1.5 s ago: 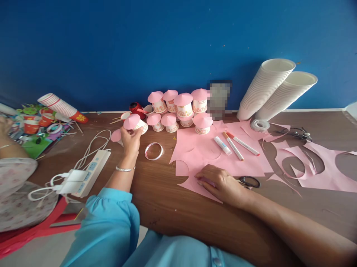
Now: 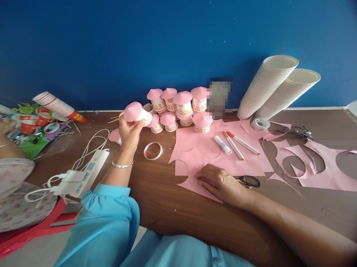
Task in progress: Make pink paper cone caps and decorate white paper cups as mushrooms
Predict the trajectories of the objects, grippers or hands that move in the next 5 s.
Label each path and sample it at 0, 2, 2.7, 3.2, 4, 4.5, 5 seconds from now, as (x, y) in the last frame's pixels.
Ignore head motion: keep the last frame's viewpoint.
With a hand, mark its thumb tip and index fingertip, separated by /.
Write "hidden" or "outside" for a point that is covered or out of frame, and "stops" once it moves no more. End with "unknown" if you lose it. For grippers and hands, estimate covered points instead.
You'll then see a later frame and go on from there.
paper cup mushroom with pink cap: (137, 114) (150, 134) (150, 134) (150, 134) (150, 134) (150, 134) (154, 130)
paper cup mushroom with pink cap: (156, 123) (156, 121) (149, 113) (134, 111) (144, 121) (140, 122) (145, 118)
left hand: (145, 122)/(132, 112) (158, 126)/(155, 110) (148, 120)/(144, 100) (139, 118)/(134, 96) (144, 129)/(143, 107) (141, 143)/(128, 129) (156, 135)/(150, 133)

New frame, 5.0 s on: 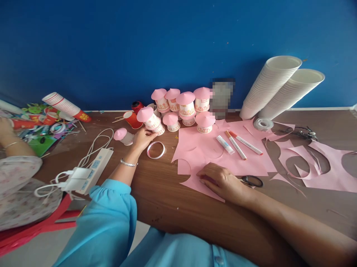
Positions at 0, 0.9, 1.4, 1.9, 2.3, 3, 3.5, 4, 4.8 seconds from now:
paper cup mushroom with pink cap: (158, 129) (159, 126) (156, 125) (150, 122) (143, 119) (161, 125) (161, 127) (162, 130) (163, 132)
paper cup mushroom with pink cap: (148, 117) (152, 112) (158, 119) (169, 131) (184, 123) (180, 143) (179, 143) (179, 146) (179, 146)
left hand: (159, 134)/(153, 133) (166, 127)/(159, 120) unknown
right hand: (202, 177)/(198, 178) (203, 177)/(198, 178) (201, 175)/(197, 167) (165, 146)/(170, 121) (176, 138)/(184, 118) (168, 154)/(172, 132) (167, 156)/(172, 134) stops

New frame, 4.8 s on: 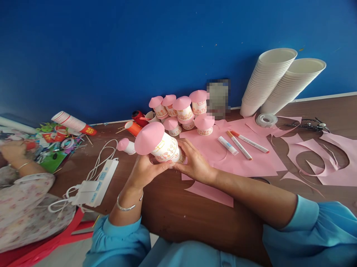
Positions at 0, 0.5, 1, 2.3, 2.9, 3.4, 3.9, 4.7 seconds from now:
paper cup mushroom with pink cap: (158, 142) (151, 136) (145, 125) (152, 120) stops
paper cup mushroom with pink cap: (178, 154) (171, 148) (157, 137) (162, 131) stops
paper cup mushroom with wide pink cap: (205, 124) (205, 124) (205, 124) (205, 124) (205, 124) (205, 125) (202, 129) (167, 114)
left hand: (174, 162)/(169, 144) (169, 149)/(161, 134) (158, 136)/(149, 127) (164, 132)/(156, 121) (153, 136)/(143, 130) (200, 140)/(194, 131) (207, 137)/(199, 133) (172, 123)/(164, 126)
right hand: (168, 165)/(169, 143) (172, 162)/(172, 137) (173, 163)/(171, 145) (174, 162)/(169, 152) (190, 160)/(186, 150) (220, 129)/(215, 115) (220, 138)/(210, 124) (208, 151)/(201, 145)

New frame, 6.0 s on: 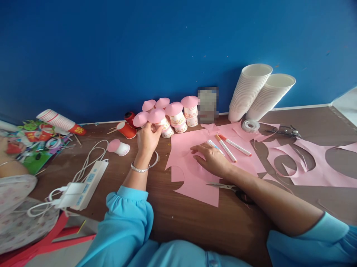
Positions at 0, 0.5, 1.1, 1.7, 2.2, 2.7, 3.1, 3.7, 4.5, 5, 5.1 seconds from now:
pink paper piece with curved cutouts: (195, 177) (195, 177) (195, 177) (197, 183) (181, 191) (155, 181) (133, 172) (165, 173) (191, 160) (187, 161) (194, 169)
black-handled scissors: (234, 190) (234, 190) (234, 190) (237, 172) (237, 172) (257, 179) stops
left hand: (162, 127)/(157, 127) (168, 144)/(168, 141) (190, 166)/(194, 158) (184, 163)/(184, 151) (172, 164)/(172, 154) unknown
right hand: (197, 156)/(190, 151) (196, 155)/(190, 152) (230, 172)/(224, 166) (246, 175)/(240, 176) (238, 169)/(236, 166) (181, 189)/(181, 165) (173, 186)/(166, 174) (200, 169)/(195, 164) (205, 176)/(201, 167) (209, 174)/(204, 170) (206, 178)/(202, 173)

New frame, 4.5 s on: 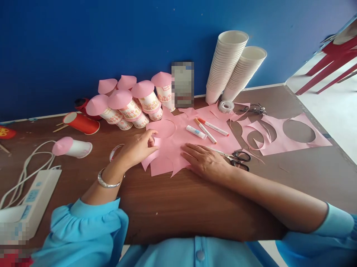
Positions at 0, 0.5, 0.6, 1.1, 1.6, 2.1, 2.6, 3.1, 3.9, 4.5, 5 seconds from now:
pink paper piece with curved cutouts: (170, 150) (166, 152) (185, 168) stops
thin shiny ring: (118, 154) (118, 154) (121, 155) (131, 150) (183, 152) (184, 151) stops
left hand: (157, 146)/(159, 136) (139, 166)/(143, 157) (131, 156)/(128, 144) (141, 157)/(132, 134) (185, 170)/(186, 135) (173, 172)/(173, 142) (178, 164)/(180, 141) (189, 162)/(190, 149) (188, 163)/(188, 144) (186, 160)/(188, 145) (186, 160)/(188, 145)
right hand: (187, 164)/(182, 156) (190, 161)/(186, 158) (189, 166)/(183, 161) (191, 166)/(188, 167) (204, 144)/(201, 145) (193, 158)/(190, 160) (194, 156)/(191, 139) (195, 157)/(190, 138) (203, 148)/(198, 138) (229, 124)/(225, 126) (233, 125)/(228, 126)

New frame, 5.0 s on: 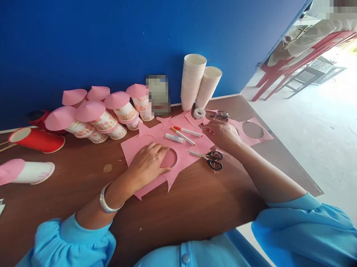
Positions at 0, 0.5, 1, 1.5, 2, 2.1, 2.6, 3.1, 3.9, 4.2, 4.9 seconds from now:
white marker with orange-brown tip: (185, 137) (188, 133) (190, 133) (188, 136) (183, 142) (181, 146) (194, 135) (191, 137) (188, 136) (160, 133) (141, 148)
orange-brown marker cap: (173, 130) (177, 127) (177, 136) (175, 139) (170, 149) (167, 153) (150, 153) (136, 153) stops
left hand: (168, 166)/(169, 152) (168, 167)/(167, 151) (169, 168)/(170, 151) (169, 169)/(170, 149) (169, 155)/(166, 142) (170, 156)/(169, 151) (137, 150)/(138, 150) (166, 174)/(172, 167) (189, 204)/(181, 157) (190, 202)/(180, 157) (189, 197)/(181, 157)
right hand: (206, 130)/(202, 131) (197, 139)/(196, 138) (200, 127)/(201, 131) (197, 129)/(198, 133) (193, 135)/(194, 138) (189, 140)/(188, 142) (202, 128)/(204, 133) (197, 132)/(197, 134) (193, 129)/(196, 132) (163, 129)/(169, 129) (139, 150)/(149, 146)

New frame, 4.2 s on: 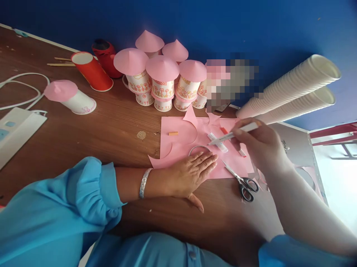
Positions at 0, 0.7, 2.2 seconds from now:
white marker with orange-brown tip: (233, 134) (192, 136) (230, 144)
left hand: (207, 213)/(215, 163) (207, 208)/(215, 163) (199, 206)/(220, 161)
right hand: (231, 129)/(234, 132) (184, 135)/(194, 135) (228, 142)/(228, 145)

